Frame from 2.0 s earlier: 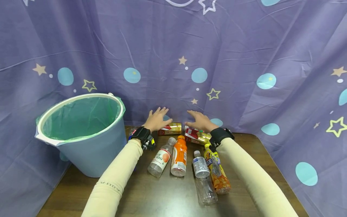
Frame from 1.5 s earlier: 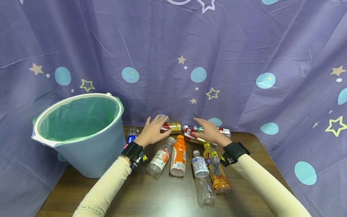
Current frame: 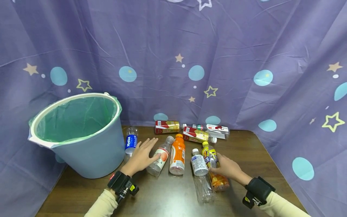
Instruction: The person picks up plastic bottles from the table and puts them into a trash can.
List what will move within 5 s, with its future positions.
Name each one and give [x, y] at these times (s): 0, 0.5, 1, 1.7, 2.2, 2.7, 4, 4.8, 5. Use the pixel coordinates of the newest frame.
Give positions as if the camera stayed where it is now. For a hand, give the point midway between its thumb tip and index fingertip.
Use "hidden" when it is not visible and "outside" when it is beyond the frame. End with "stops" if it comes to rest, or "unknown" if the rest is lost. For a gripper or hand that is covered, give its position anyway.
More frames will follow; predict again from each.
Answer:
yellow and orange label bottle with yellow cap: [214, 166] [217, 166] [221, 163] [218, 132] [203, 124] [189, 130] [178, 142] [169, 132] [163, 127]
left hand: [162, 147] [161, 147] [161, 147] [165, 142] [172, 134] [181, 131] [179, 144] [166, 135] [160, 128]
right hand: [217, 162] [220, 168] [226, 166] [226, 139] [212, 129] [198, 130] [184, 143] [196, 135] [200, 136]

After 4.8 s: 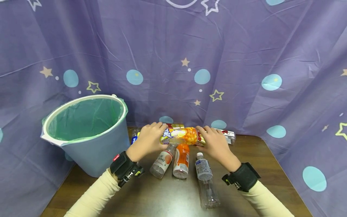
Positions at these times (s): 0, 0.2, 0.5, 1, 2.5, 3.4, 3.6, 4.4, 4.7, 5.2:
yellow and orange label bottle with yellow cap: [171, 134] [165, 129] [151, 110] [111, 86] [99, 117] hidden hidden hidden hidden hidden
left hand: [170, 137] [164, 130] [148, 112] [110, 90] [93, 121] [97, 121] [97, 118] [115, 91] [130, 94] [151, 124]
right hand: [200, 139] [204, 140] [209, 143] [214, 147] [214, 155] [213, 158] [213, 159] [216, 151] [221, 140] [224, 128]

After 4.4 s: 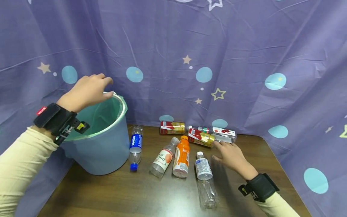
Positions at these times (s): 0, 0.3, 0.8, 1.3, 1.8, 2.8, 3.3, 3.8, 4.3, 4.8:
clear bottle with white and red label and green neck band: [219, 133] [219, 133] [219, 133] [219, 133] [217, 133] [215, 134] [216, 135] [222, 134] [223, 127] [213, 132]
left hand: [114, 89] [130, 92] [151, 124] [153, 146] [149, 157] [150, 163] [153, 163] [155, 165] [157, 163] [161, 157]
right hand: [217, 152] [222, 140] [225, 129] [222, 127] [224, 131] [225, 139] [226, 142] [233, 138] [233, 130] [220, 133]

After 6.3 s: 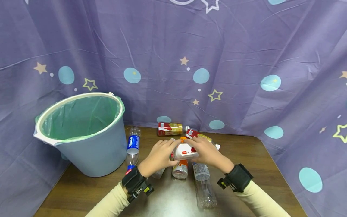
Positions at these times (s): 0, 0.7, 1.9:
clear bottle with white and red label and green neck band: [185, 151] [181, 152] [162, 133]
left hand: [183, 152] [175, 153] [152, 136]
right hand: [190, 152] [186, 153] [200, 143]

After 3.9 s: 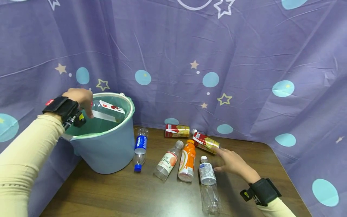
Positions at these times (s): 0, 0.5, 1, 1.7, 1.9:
clear bottle with white and red label and green neck band: [102, 110] [103, 120] [103, 126] stops
left hand: [91, 114] [93, 120] [98, 117] [104, 111] [110, 105]

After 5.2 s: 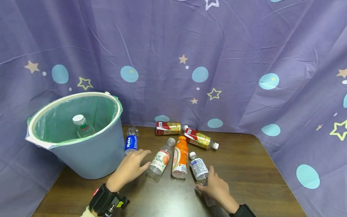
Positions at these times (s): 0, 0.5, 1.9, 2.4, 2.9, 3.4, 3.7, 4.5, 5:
clear water bottle with white and blue label: [203, 178] [208, 177] [199, 155] [191, 160] [186, 163] [182, 168] [181, 170] [180, 173] [177, 171]
left hand: [153, 158] [154, 160] [168, 153] [178, 157] [182, 162] [183, 168] [182, 170] [182, 173] [179, 172]
right hand: [208, 179] [215, 183] [205, 160] [198, 163] [193, 166] [190, 170] [188, 172] stops

